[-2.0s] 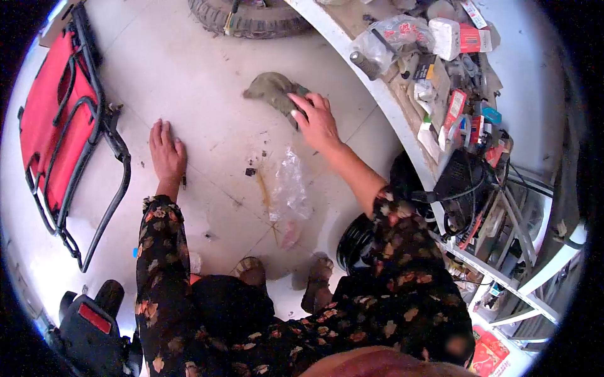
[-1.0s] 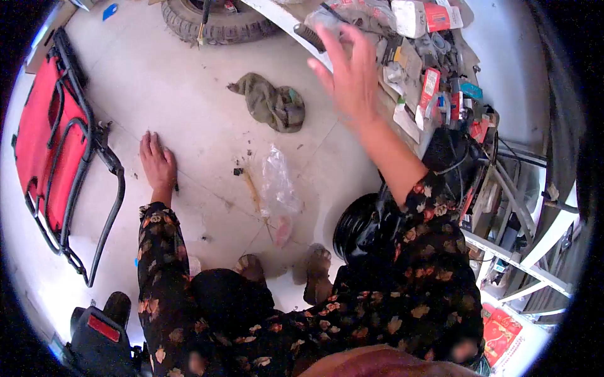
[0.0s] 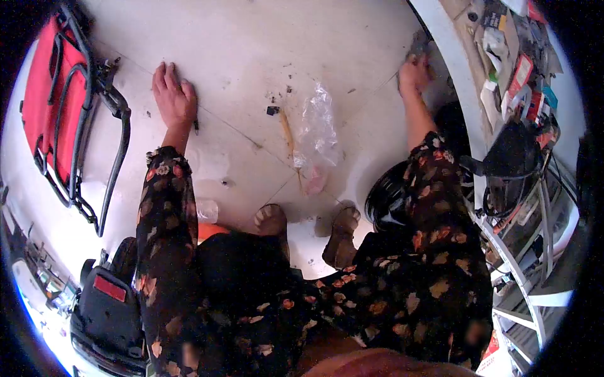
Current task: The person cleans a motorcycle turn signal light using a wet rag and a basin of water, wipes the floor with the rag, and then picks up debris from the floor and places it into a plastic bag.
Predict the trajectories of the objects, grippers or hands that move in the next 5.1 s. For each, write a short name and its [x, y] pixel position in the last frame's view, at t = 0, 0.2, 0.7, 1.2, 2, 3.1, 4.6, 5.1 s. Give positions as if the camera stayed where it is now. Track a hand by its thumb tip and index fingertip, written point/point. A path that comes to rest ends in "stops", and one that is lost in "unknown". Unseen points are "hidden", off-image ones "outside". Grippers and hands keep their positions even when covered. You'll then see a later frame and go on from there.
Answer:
olive green rag: [420, 52] [347, 19] [410, 50] [306, 120] [286, 89] [303, 2] outside outside
crumpled clear plastic wrapper: [317, 135] [317, 135] [317, 135] [315, 183] [301, 177] stops
small black square scrap: [273, 110] [273, 110] [273, 110] [267, 117] [263, 124] stops
right hand: [405, 51]/[417, 45] [327, 12]/[334, 14] [408, 49]/[413, 36] [314, 123]/[312, 109] [299, 97]/[282, 84] [309, 4]/outside outside outside

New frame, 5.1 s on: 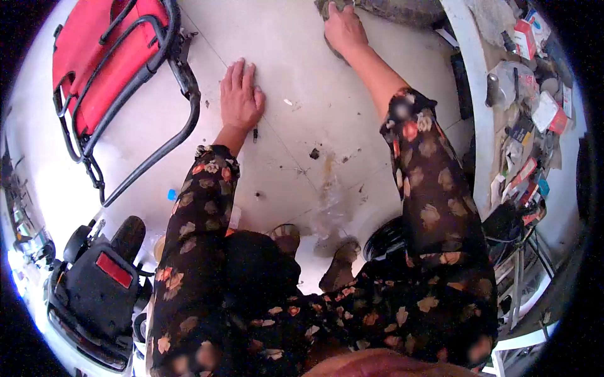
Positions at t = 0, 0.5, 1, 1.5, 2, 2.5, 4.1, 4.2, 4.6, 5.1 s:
olive green rag: [332, 19] [339, 30] [336, 51] [336, 57] [439, 98] [373, 46] hidden [406, 165] stops
right hand: [330, 21]/[332, 4] [336, 37]/[339, 25] [338, 57]/[338, 41] [337, 68]/[332, 49] [448, 88]/[457, 81] [369, 75]/[365, 54] unknown

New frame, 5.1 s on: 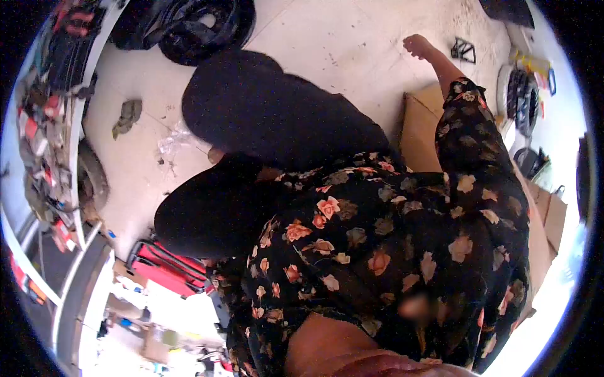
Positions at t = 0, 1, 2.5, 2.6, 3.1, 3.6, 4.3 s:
crumpled clear plastic wrapper: [176, 143] hidden [192, 158] [193, 151] [200, 123] [214, 121] [216, 124]
left hand: [186, 161]/[184, 158] [231, 107]/[229, 106] [186, 160]/[171, 162] [191, 155]/[182, 153] [180, 176]/[179, 171] [176, 155]/[175, 154] [159, 178]/[159, 180]
right hand: [401, 46]/[401, 48] [345, 97]/[345, 98] [177, 157]/[188, 159] [175, 159]/[184, 162] [185, 131]/[180, 128] [195, 124]/[187, 119] [198, 125]/[191, 120]

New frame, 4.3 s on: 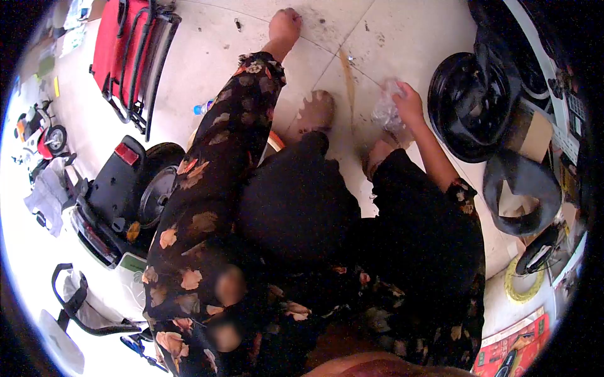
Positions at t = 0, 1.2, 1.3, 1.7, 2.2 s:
crumpled clear plastic wrapper: [388, 107] [386, 102] [385, 101] [367, 109] [371, 126]
small black component with wire leads: [238, 24] outside outside outside hidden
left hand: [300, 19]/[295, 16] outside outside outside/[386, 3] unknown
right hand: [394, 94]/[396, 81] [394, 88]/[394, 77] [394, 85]/[392, 73] [372, 98]/[371, 89] [374, 107]/[375, 95]

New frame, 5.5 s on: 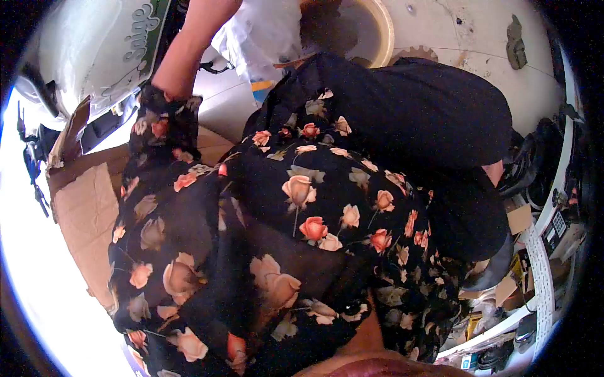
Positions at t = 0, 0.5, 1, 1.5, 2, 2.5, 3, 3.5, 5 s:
crumpled clear plastic wrapper: hidden hidden hidden [527, 137] [542, 151] [534, 129] [489, 34] [448, 9] hidden
translucent white plastic trash bag: [260, 40] outside outside outside outside outside outside outside [481, 20]

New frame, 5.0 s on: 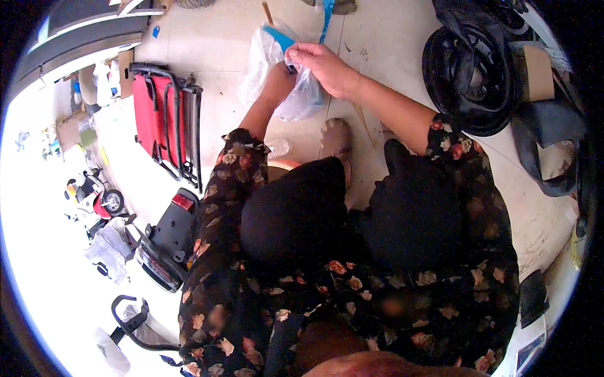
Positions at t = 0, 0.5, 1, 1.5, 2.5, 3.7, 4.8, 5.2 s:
translucent white plastic trash bag: [281, 75] [250, 76] [282, 78] [329, 62] [433, 51] [430, 54] [414, 18] [416, 39]
blue and clear plastic strip: [327, 19] [327, 19] [327, 19] [327, 19] [330, 43] [366, 59] [384, 14] [396, 42]
left hand: [298, 74]/[297, 70] [291, 94]/[290, 83] [288, 85]/[284, 74] [324, 63]/[322, 60] [313, 19]/[317, 20] [354, 55]/[357, 48] [438, 53]/[445, 52] [445, 79]/[449, 72]
right hand: [287, 55]/[280, 60] [275, 117]/[276, 120] [309, 62]/[307, 63] [353, 31]/[346, 34] [512, 56]/[507, 47] [499, 49]/[493, 41] [468, 46]/[448, 32] [491, 56]/[477, 40]

